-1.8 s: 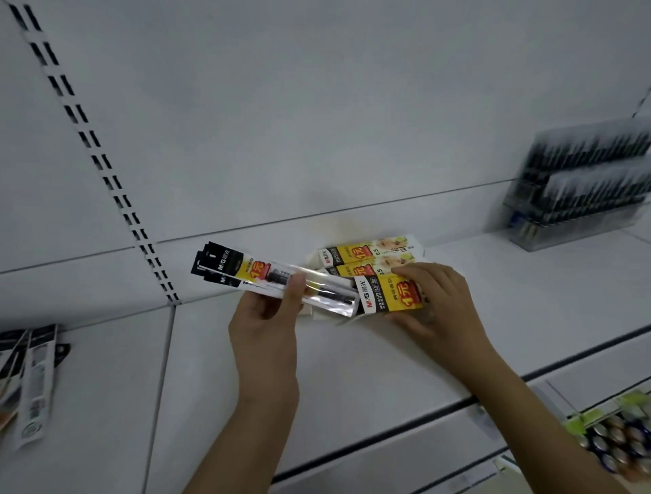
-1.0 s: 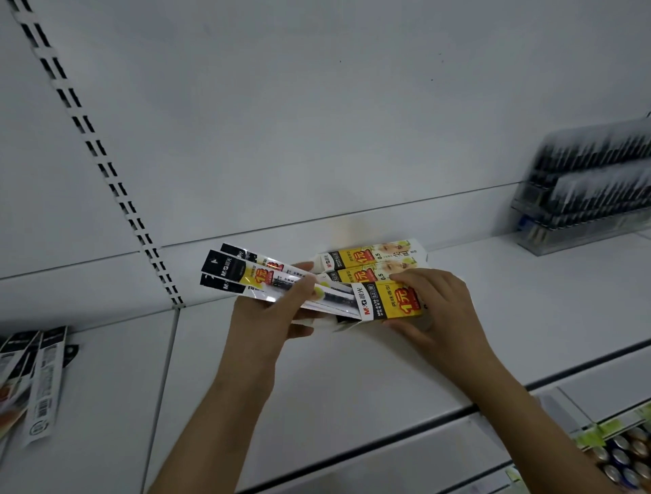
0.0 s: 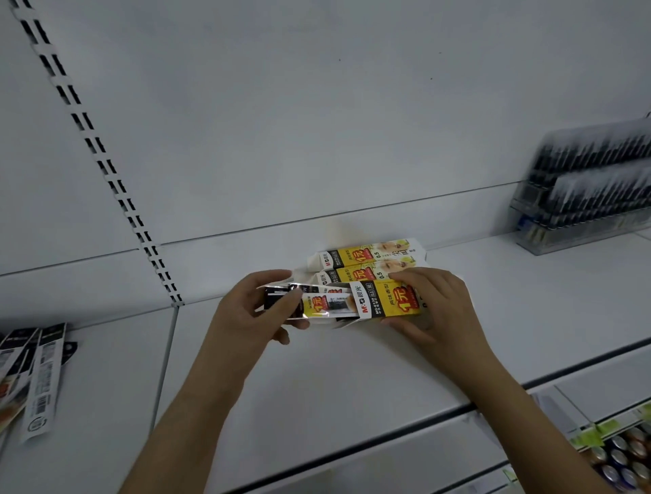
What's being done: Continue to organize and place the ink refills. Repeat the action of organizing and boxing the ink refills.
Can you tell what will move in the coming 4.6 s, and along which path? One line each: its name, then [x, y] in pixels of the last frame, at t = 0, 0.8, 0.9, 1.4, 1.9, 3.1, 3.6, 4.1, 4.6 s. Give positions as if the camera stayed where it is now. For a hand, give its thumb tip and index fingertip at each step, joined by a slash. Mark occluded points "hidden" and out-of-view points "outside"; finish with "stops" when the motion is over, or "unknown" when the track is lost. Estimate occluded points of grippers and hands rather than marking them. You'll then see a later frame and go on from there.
yellow M&G paper box: [395, 298] [401, 299] [402, 299] [400, 304] [400, 302] [404, 282] [385, 311] [346, 313] hidden
bunch of packaged ink refills: [323, 303] [348, 298] [347, 298] [347, 303] [346, 302] hidden hidden hidden hidden
left hand: [293, 290]/[294, 274] [358, 306]/[366, 285] [356, 306]/[355, 280] [358, 299]/[364, 292] [338, 287]/[344, 289] [351, 333]/[348, 282] [267, 381]/[271, 334] [216, 406]/[223, 367] outside
right hand: [383, 316]/[391, 276] [382, 318]/[394, 274] [384, 318]/[396, 275] [382, 322]/[392, 279] [383, 320]/[393, 277] [401, 281]/[420, 243] [371, 332]/[351, 288] [179, 282]/[181, 242] outside

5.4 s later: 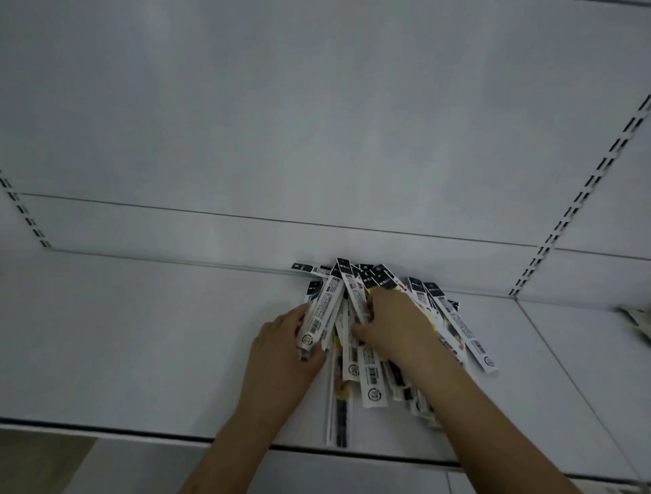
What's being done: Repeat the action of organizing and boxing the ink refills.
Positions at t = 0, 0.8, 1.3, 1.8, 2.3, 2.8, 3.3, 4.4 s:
bunch of packaged ink refills: [321, 309] [281, 308] [262, 311] [270, 292] [266, 321] [217, 312] [223, 315] [343, 274]
single packaged ink refill: hidden hidden hidden hidden hidden [287, 293] [254, 274] hidden
left hand: [321, 347]/[315, 305] [282, 323]/[289, 308] [266, 333]/[277, 309] [283, 307]/[292, 287] [290, 310]/[296, 303] [238, 292]/[245, 274] [228, 297]/[240, 285] [366, 298]/[356, 316]
right hand: [353, 322]/[369, 310] [347, 304]/[369, 284] [303, 292]/[300, 314] [304, 273]/[302, 274] [274, 269]/[262, 249] [308, 302]/[310, 293] [278, 296]/[275, 296] [429, 300]/[425, 287]

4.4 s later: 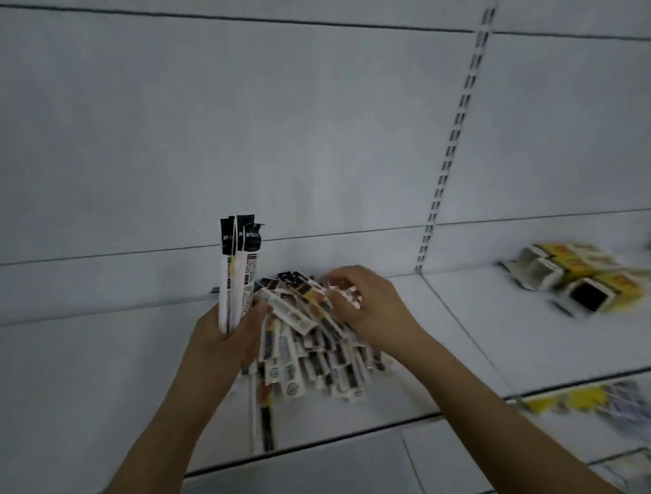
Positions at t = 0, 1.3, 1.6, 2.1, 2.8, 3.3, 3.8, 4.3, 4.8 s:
yellow M&G paper box: [608, 291] outside outside outside outside outside outside stops
bunch of packaged ink refills: [238, 285] [562, 242] [558, 241] [598, 205] outside outside [634, 228] [626, 230] [616, 239]
left hand: [265, 303]/[258, 322] [582, 246]/[573, 242] [564, 245]/[565, 241] [611, 211]/[598, 201] outside outside [644, 233]/outside [639, 232]/[646, 224] [637, 237]/[628, 230]
right hand: [328, 291]/[326, 280] [626, 295]/[610, 266] [631, 289]/[622, 258] outside outside [647, 281]/[646, 254] [638, 286]/[647, 255] stops

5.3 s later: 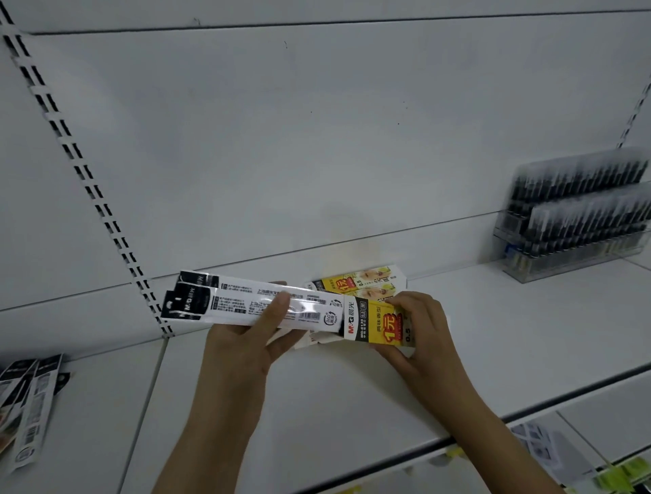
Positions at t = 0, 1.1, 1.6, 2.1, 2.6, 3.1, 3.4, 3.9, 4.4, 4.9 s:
yellow M&G paper box: [380, 322] [379, 317] [379, 314] [374, 322] [366, 326] [365, 325] [364, 325] [360, 328] [357, 331] [355, 333]
bunch of packaged ink refills: [254, 305] [263, 269] [271, 279] [279, 290] [285, 304] [293, 302] [290, 304] [298, 310] [306, 321] [313, 322]
left hand: [285, 300]/[283, 285] [312, 284]/[317, 268] unknown
right hand: [369, 340]/[385, 299] [397, 321]/[382, 291] [395, 321]/[380, 291] [388, 322]/[375, 295] [383, 328]/[371, 300] [382, 330]/[370, 302] [380, 329]/[370, 301] [375, 333]/[366, 304] stops

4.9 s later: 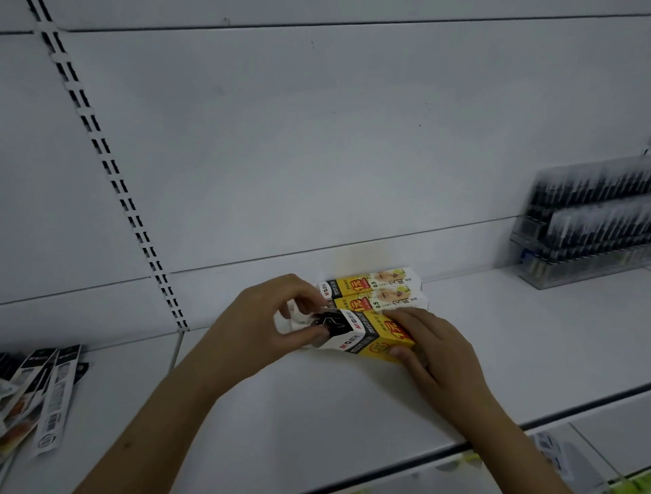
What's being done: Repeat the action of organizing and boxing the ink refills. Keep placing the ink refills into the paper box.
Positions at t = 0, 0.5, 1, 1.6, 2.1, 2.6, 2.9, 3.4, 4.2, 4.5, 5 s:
yellow M&G paper box: [374, 334] [374, 340] [377, 333] [372, 340] [371, 339] [371, 340] [362, 343] stops
left hand: [326, 330]/[326, 308] [334, 333]/[338, 329] [333, 316]/[331, 303] [336, 328]/[330, 329] [317, 345]/[315, 316] [320, 376]/[329, 333] [291, 361]/[289, 324] outside/[22, 390] outside outside outside
right hand: [393, 336]/[384, 310] [388, 340]/[381, 313] [394, 335]/[385, 308] [388, 342]/[379, 314] [382, 345]/[376, 317] [375, 354]/[364, 312] [327, 319]/[327, 285] outside outside outside outside

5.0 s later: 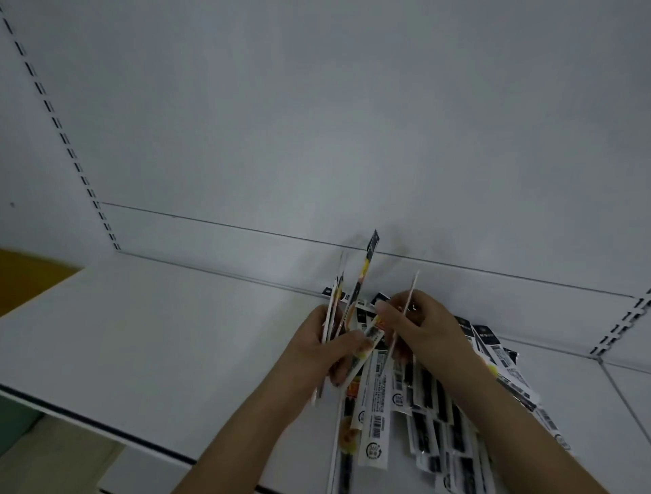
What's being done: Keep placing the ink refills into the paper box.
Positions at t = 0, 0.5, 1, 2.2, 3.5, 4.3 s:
bunch of packaged ink refills: [344, 314] [353, 321] [337, 308] [613, 287] outside hidden
left hand: [362, 335]/[350, 331] [358, 342]/[374, 338] [360, 331]/[364, 331] [566, 313]/[578, 323] outside outside
right hand: [376, 301]/[385, 311] [381, 316]/[366, 300] [374, 313]/[364, 306] [646, 382]/[632, 351] outside outside

